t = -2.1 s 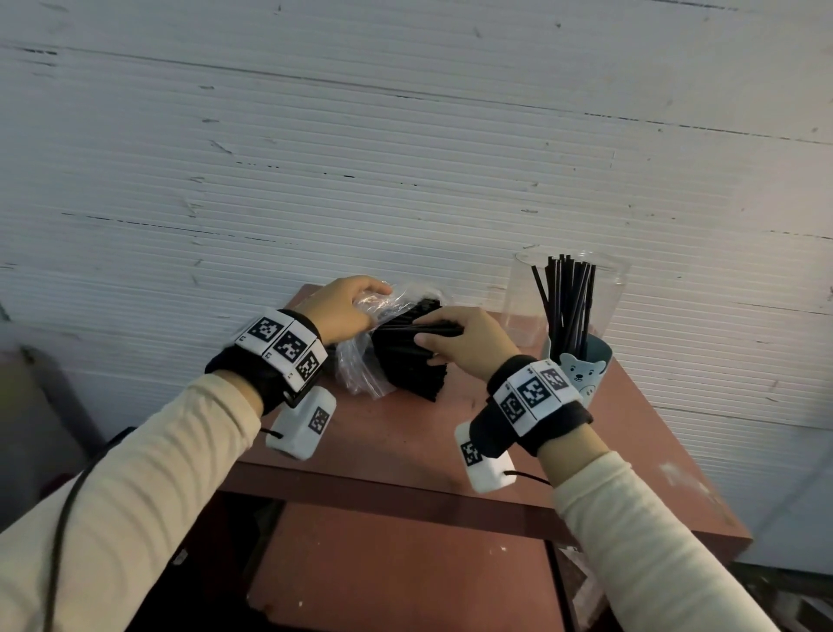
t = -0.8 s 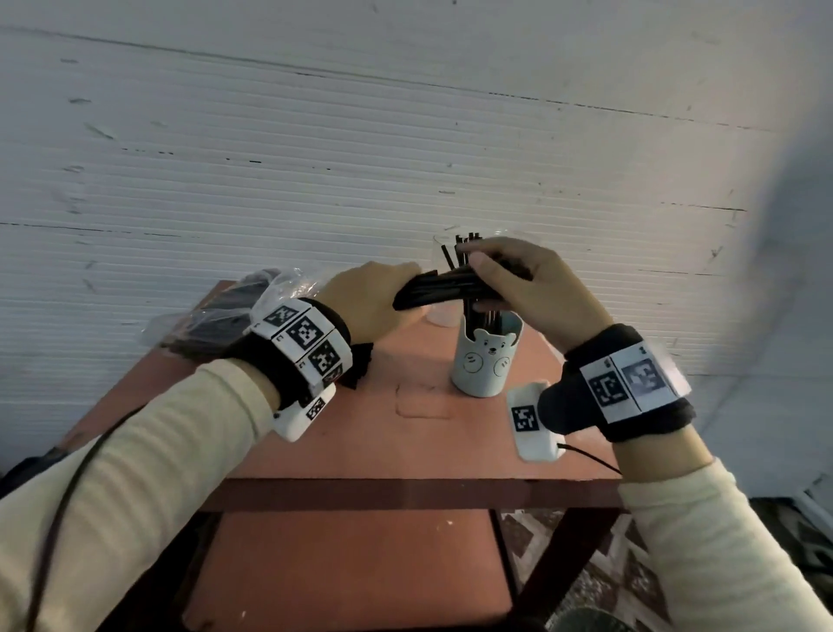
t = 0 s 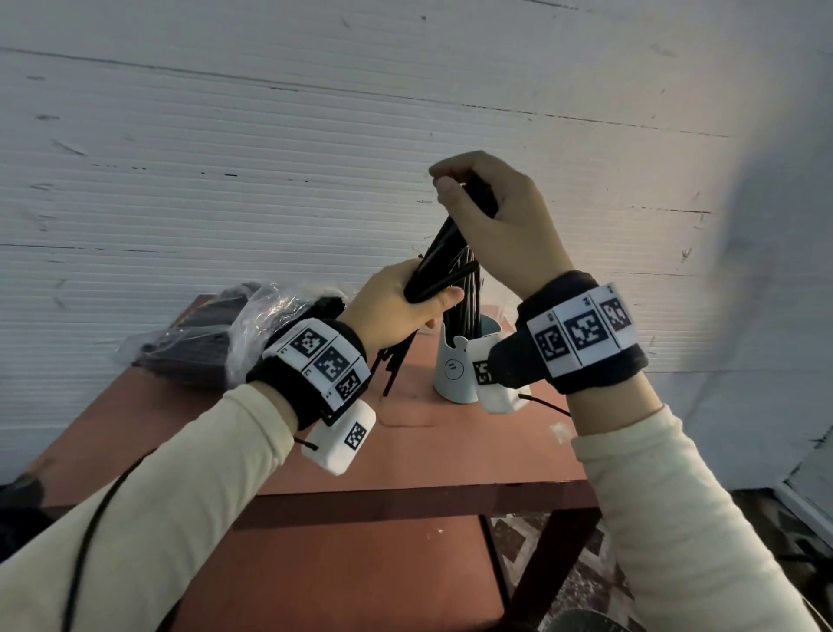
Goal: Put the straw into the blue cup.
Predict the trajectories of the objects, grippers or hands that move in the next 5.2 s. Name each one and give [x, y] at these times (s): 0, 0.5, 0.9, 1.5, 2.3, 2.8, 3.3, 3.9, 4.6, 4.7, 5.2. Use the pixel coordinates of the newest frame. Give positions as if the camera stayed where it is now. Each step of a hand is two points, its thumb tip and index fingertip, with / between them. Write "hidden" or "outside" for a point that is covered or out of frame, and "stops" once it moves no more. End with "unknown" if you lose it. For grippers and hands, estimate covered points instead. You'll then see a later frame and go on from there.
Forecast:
bunch of black straws: [436, 267] [471, 244] [422, 320] [404, 339] [453, 333] [525, 249] [482, 282] [476, 298] hidden hidden hidden
left hand: [463, 285]/[447, 287] [506, 257]/[488, 271] [458, 323]/[450, 317] [438, 374]/[426, 367] [486, 385]/[471, 383] [493, 360]/[465, 316] [481, 364]/[467, 316] [482, 364]/[462, 312] [486, 374]/[473, 333] [472, 366]/[441, 315] [279, 317]/[279, 287]
right hand: [447, 176]/[433, 170] [480, 143]/[467, 127] [410, 245]/[401, 225] [395, 292]/[391, 260] [420, 331]/[432, 333] [493, 242]/[511, 246] [459, 281]/[469, 279] [463, 243]/[469, 217] [483, 232]/[487, 212] [478, 227]/[482, 205] [295, 331]/[290, 322]

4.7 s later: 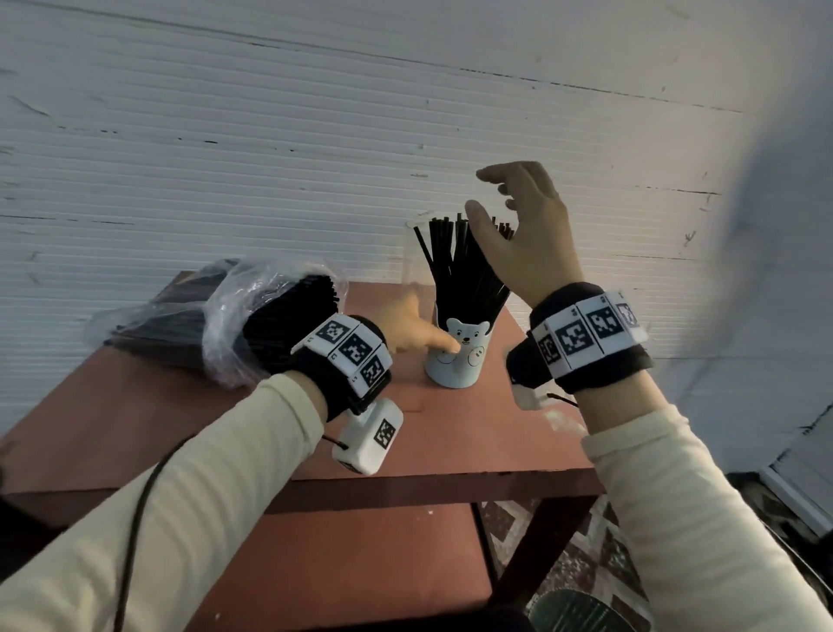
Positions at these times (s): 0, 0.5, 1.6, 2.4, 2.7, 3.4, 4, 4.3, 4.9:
bunch of black straws: hidden hidden hidden [254, 318] [252, 307] [254, 279] [317, 270] [362, 223] [388, 323]
left hand: [465, 350]/[433, 296] [259, 295]/[259, 262] [184, 290]/[214, 255] [191, 297]/[222, 264] [188, 295]/[221, 261] [197, 290]/[225, 244] [331, 294]/[320, 274] [403, 237]/[384, 251] [418, 368]/[414, 351]
right hand: [475, 200]/[480, 176] [275, 310]/[270, 300] [212, 310]/[224, 296] [252, 329]/[230, 306] [245, 301]/[225, 288] [262, 270]/[246, 265] [335, 260]/[312, 246] [371, 171]/[375, 102] [387, 268]/[372, 236]

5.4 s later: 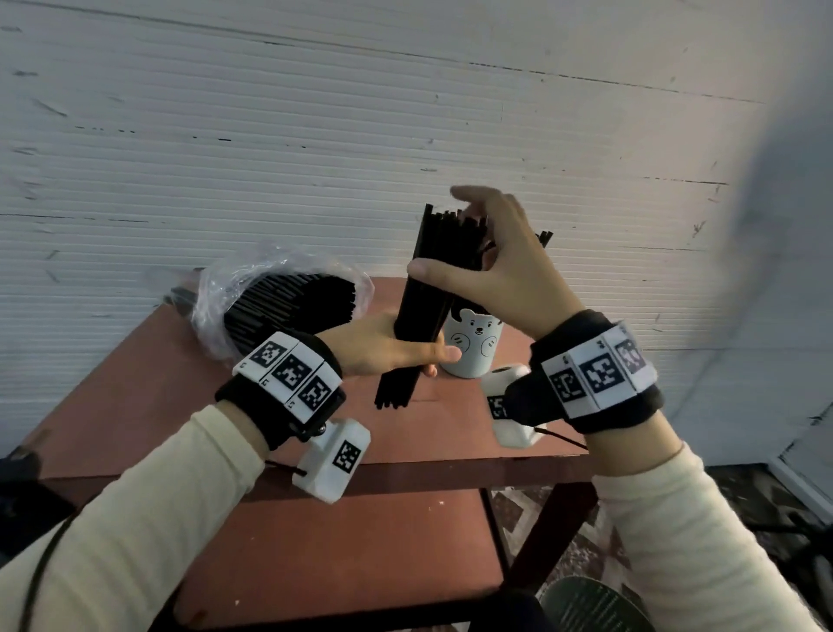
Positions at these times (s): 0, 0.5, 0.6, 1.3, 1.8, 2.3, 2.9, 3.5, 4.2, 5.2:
bunch of black straws: [424, 306] [537, 216] [549, 205] [500, 238] [490, 249] [482, 271] hidden hidden hidden hidden
bunch of black straws: hidden hidden hidden hidden hidden hidden hidden hidden [256, 311] [282, 279]
left hand: [461, 351]/[442, 363] [504, 325]/[456, 259] [494, 322]/[432, 251] [490, 328]/[476, 275] [496, 332]/[475, 278] [491, 330]/[472, 278] [470, 318]/[434, 269] [244, 282]/[257, 265] [200, 294]/[240, 266] [224, 295]/[258, 263]
right hand: [410, 262]/[447, 189] [514, 194]/[522, 197] [538, 169]/[548, 172] [474, 220]/[504, 234] [493, 196]/[494, 160] [467, 223]/[459, 205] [493, 200]/[484, 170] [297, 358]/[287, 331] [242, 311]/[235, 294] [284, 274]/[262, 268]

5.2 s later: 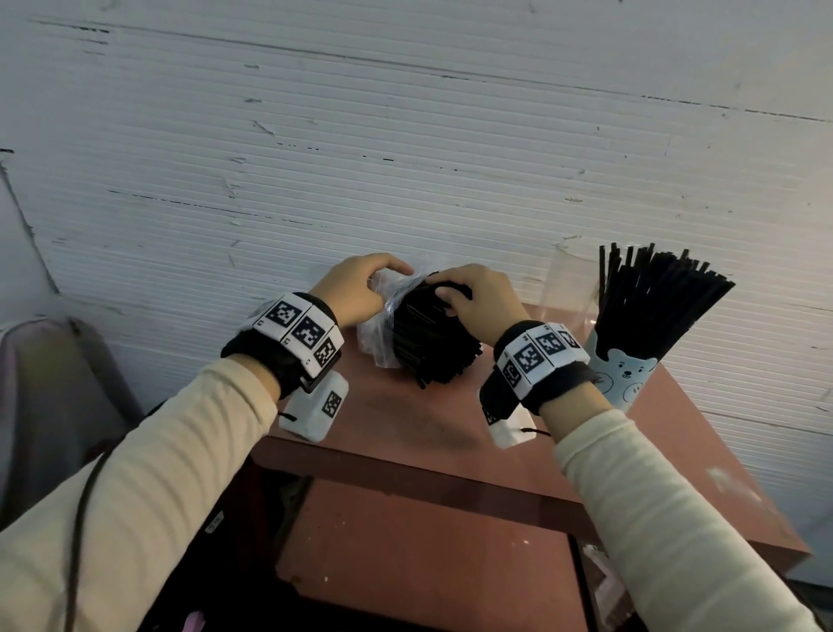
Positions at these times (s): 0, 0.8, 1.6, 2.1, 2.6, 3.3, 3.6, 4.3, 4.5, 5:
bunch of black straws: [436, 292] [513, 290] [550, 343] [546, 344] [579, 325] [762, 259] [741, 263] [676, 292] [679, 293] [663, 293]
left hand: [385, 300]/[423, 276] [505, 296]/[487, 300] [588, 351]/[575, 348] [574, 377]/[570, 369] [609, 365]/[587, 379] [663, 353]/[586, 279] [641, 380]/[611, 316] [638, 382]/[623, 321] stops
right hand: [439, 288]/[421, 280] [538, 288]/[517, 274] [555, 277]/[542, 265] [555, 283]/[551, 255] [575, 298]/[597, 250] [757, 221]/[769, 227] [729, 228]/[740, 244] [658, 262]/[683, 238] [702, 240]/[749, 188] [651, 253]/[685, 176]

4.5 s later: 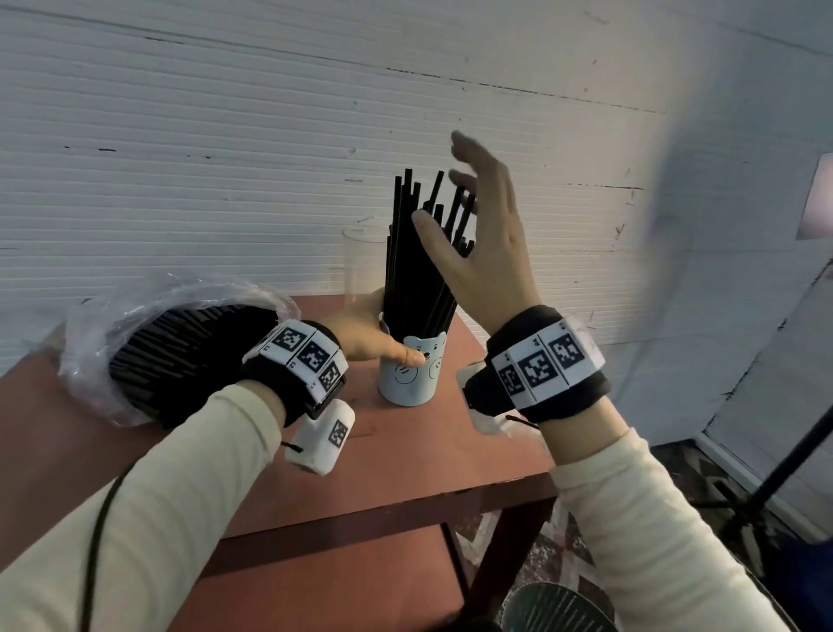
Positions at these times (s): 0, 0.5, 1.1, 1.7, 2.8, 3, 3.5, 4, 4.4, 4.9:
bunch of black straws: [419, 267] [411, 270] [417, 278] [388, 287] hidden hidden hidden hidden hidden hidden
bunch of black straws: hidden hidden hidden hidden hidden hidden [166, 349] [172, 336] [182, 331] [266, 303]
light blue bear cup: [411, 369] [409, 369] [405, 376] [390, 369] [349, 377] stops
left hand: [423, 360]/[409, 300] [425, 356]/[403, 299] [408, 363]/[396, 311] [400, 352]/[393, 315] [132, 321]/[149, 293] [94, 338]/[138, 299] [78, 338]/[129, 288] [85, 337]/[131, 283] [110, 326]/[131, 262] [288, 315]/[280, 308]
right hand: [422, 211]/[450, 154] [389, 230]/[398, 146] [413, 217]/[416, 166] [381, 236]/[372, 198] [160, 352]/[166, 361] [158, 348]/[170, 345] [154, 348]/[147, 319] [175, 335]/[151, 324] [210, 325]/[181, 319] [279, 295]/[249, 288]

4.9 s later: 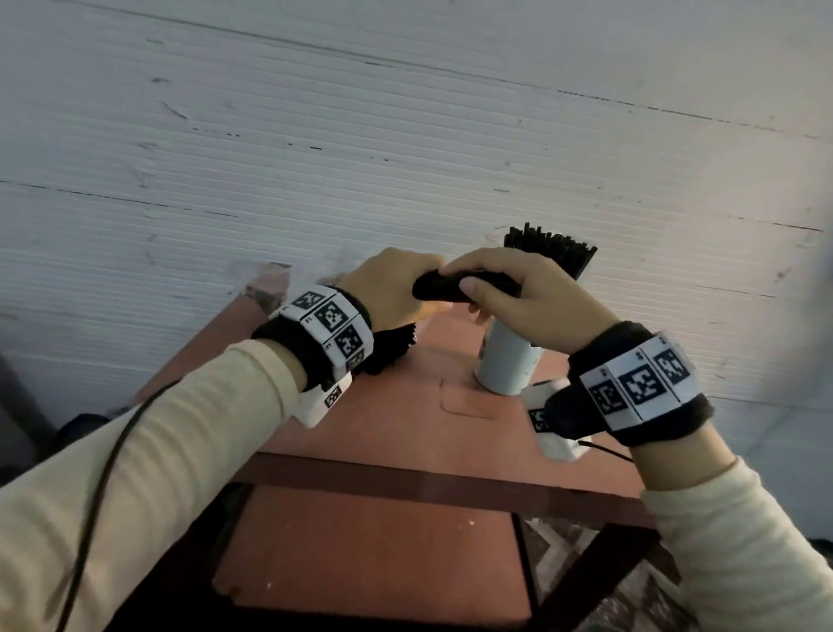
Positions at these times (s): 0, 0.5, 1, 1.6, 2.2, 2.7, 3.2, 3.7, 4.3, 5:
bunch of black straws: [442, 285] [476, 327] [467, 343] [489, 317] [564, 288] [607, 236] [579, 247] [594, 243] [578, 256] [564, 255]
left hand: [451, 299]/[444, 292] [518, 324]/[515, 324] [515, 348]/[501, 339] [513, 346]/[493, 373] [579, 365]/[559, 321] [545, 348]/[521, 288] [539, 352]/[543, 318] [546, 337]/[544, 310] [545, 342]/[522, 293] [534, 355]/[517, 300]
right hand: [465, 280]/[442, 270] [494, 225]/[468, 215] [474, 271]/[466, 265] [492, 261]/[541, 174] [524, 266]/[546, 277] [583, 207]/[598, 227] [545, 231]/[585, 249] [559, 228]/[597, 250] [544, 239]/[577, 261] [587, 204]/[596, 180]

